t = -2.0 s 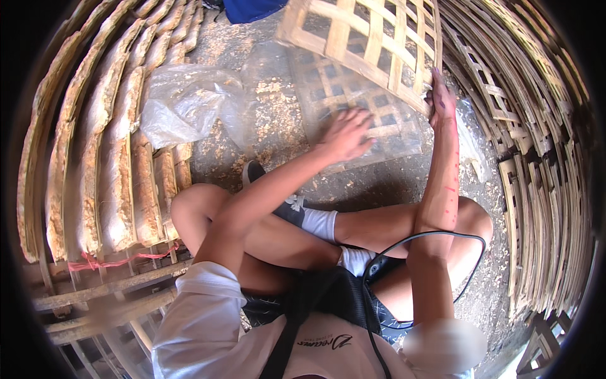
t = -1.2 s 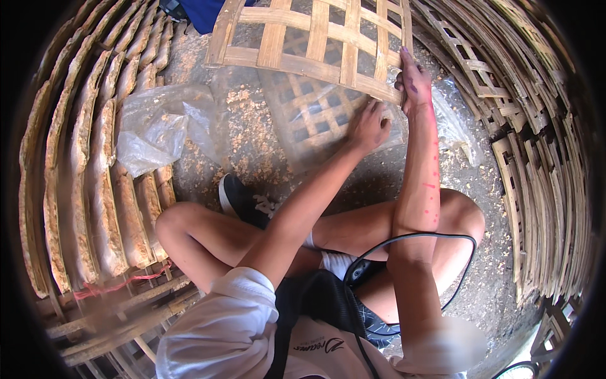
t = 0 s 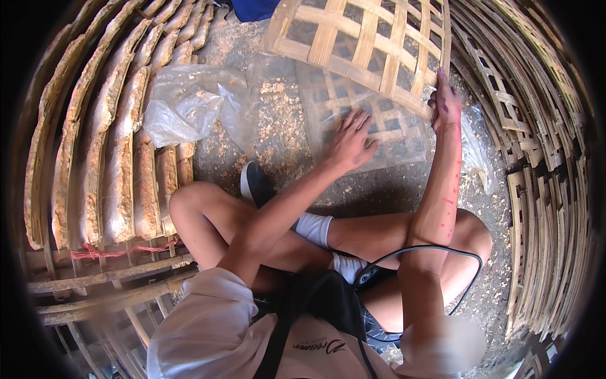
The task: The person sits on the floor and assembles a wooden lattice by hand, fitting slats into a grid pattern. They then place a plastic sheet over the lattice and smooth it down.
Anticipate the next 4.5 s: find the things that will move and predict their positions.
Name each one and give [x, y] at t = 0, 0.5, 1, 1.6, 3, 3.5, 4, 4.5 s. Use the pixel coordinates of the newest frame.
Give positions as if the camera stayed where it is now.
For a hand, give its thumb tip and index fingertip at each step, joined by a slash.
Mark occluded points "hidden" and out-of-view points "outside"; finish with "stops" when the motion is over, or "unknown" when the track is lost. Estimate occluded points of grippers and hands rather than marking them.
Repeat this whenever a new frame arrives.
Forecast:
woven bamboo lattice panel: [371, 33] [370, 32] [368, 42] [355, 50] [354, 90] stops
left hand: [379, 140]/[371, 116] [387, 152]/[382, 122] unknown
right hand: [439, 67]/[434, 80] [442, 71]/[437, 84] [439, 72]/[436, 85] [431, 78]/[431, 90] [421, 113]/[433, 124] [422, 114]/[433, 123] [425, 114]/[436, 119] [429, 113]/[438, 121]

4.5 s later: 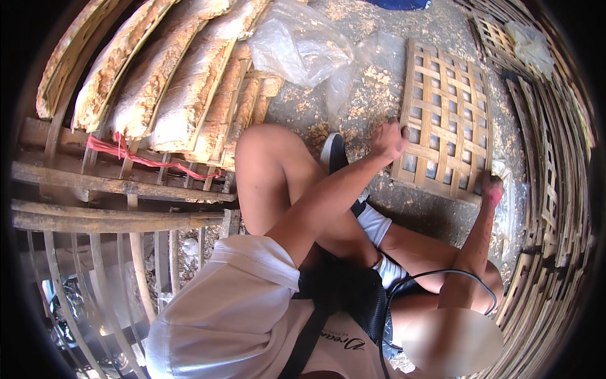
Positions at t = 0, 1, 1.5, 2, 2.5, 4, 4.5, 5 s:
crumpled translucent plastic sheet: [303, 49] [310, 48] [328, 39] [345, 53] [400, 78] [366, 95] [354, 96] [321, 80]
left hand: [406, 128]/[394, 128] [348, 85]/[321, 81] [350, 36]/[354, 39] [329, 18]/[351, 28] [430, 126]/[408, 72] [347, 104]/[371, 96] [335, 98]/[359, 84] [307, 84]/[321, 63]
right hand: [487, 169]/[489, 180] [477, 155]/[486, 161] [478, 126]/[494, 124] [378, 147]/[406, 92] [411, 143]/[417, 85] [376, 137]/[391, 96] [384, 127]/[389, 114] [372, 152]/[370, 142]

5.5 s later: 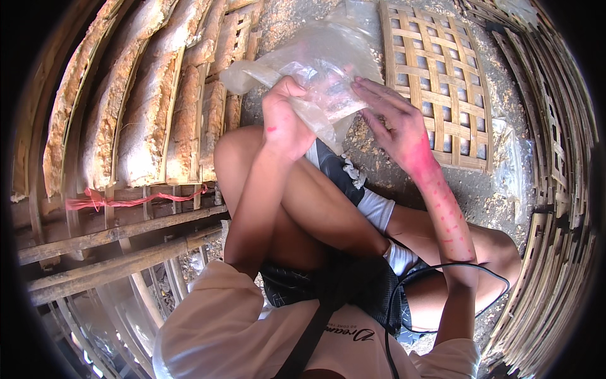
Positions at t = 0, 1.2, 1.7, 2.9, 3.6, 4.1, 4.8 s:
crumpled translucent plastic sheet: [312, 76] [317, 80] [298, 66] [301, 70] [296, 79] [292, 75] [330, 59]
left hand: [301, 83]/[331, 62] [288, 84]/[309, 64] [268, 80]/[276, 67] [221, 79]/[274, 40] [286, 70]/[318, 52] [307, 77]/[319, 44] [260, 83]/[285, 30]
right hand: [363, 113]/[356, 88] [367, 117]/[364, 103] [356, 122]/[366, 111] [370, 118]/[366, 87] [376, 116]/[359, 96] [358, 118]/[374, 77] [366, 124]/[362, 106]

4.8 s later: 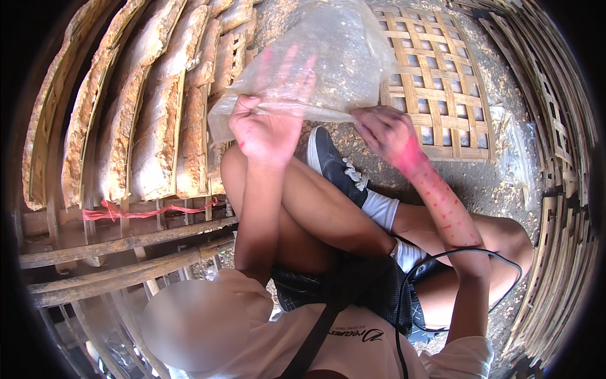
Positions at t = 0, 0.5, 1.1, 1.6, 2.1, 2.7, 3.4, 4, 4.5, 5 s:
crumpled translucent plastic sheet: [317, 68] [326, 73] [305, 69] [318, 69] [308, 72] [317, 71] [310, 78] [303, 81] [314, 76] [313, 83]
left hand: [253, 97]/[273, 47] [285, 101]/[304, 50] [273, 99]/[277, 47] [274, 98]/[284, 48] [282, 103]/[289, 49] [283, 99]/[288, 47] [285, 104]/[289, 48] [305, 123]/[321, 86] [311, 128]/[333, 91] [331, 149]/[339, 143]
right hand: [362, 127]/[355, 110] [370, 120]/[347, 91] [352, 122]/[350, 92] [363, 128]/[349, 111] [365, 126]/[349, 101] [374, 123]/[362, 96] [371, 130]/[368, 116] [338, 145]/[319, 108] [336, 142]/[331, 89] [349, 175]/[350, 75]

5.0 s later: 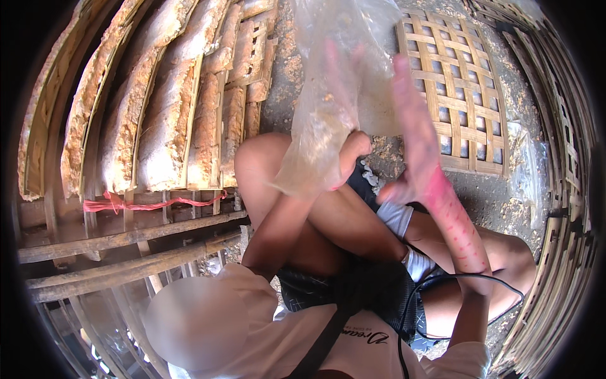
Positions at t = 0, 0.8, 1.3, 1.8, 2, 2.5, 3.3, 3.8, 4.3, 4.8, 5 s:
crumpled translucent plastic sheet: [339, 81] [308, 97] [355, 84] [346, 85] [344, 76] [319, 79] [339, 80] [336, 87] [352, 93] [364, 105] [365, 100]
left hand: [352, 151]/[361, 145] [346, 145]/[348, 139] [332, 147]/[378, 107] [276, 90]/[343, 58] [304, 94]/[339, 58] [318, 136]/[345, 82] [307, 104]/[354, 74] [317, 86]/[337, 59] [341, 91]/[369, 71] [321, 75]/[347, 79] [341, 87]/[363, 84]
right hand: [377, 184]/[386, 79] [369, 136]/[376, 93] [337, 203]/[335, 111] [337, 190]/[333, 130] [337, 182]/[334, 119] [358, 161]/[367, 80] [362, 146]/[364, 81] [379, 114]/[392, 71] [378, 119]/[388, 69] [333, 187]/[330, 120] [360, 143]/[370, 87]

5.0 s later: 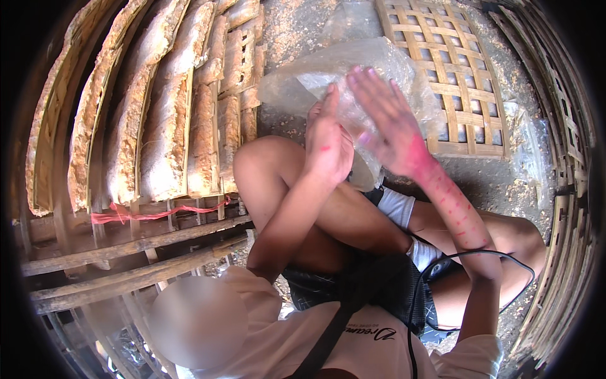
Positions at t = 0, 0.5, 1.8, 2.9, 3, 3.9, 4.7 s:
crumpled translucent plastic sheet: [352, 95] [363, 99] [353, 103] [583, 256] hidden [490, 258] [490, 249]
left hand: [327, 84]/[350, 79] [322, 84]/[351, 80] [308, 109]/[328, 66] unknown
right hand: [351, 137]/[355, 81] [337, 157]/[342, 95] [337, 161]/[341, 75] unknown

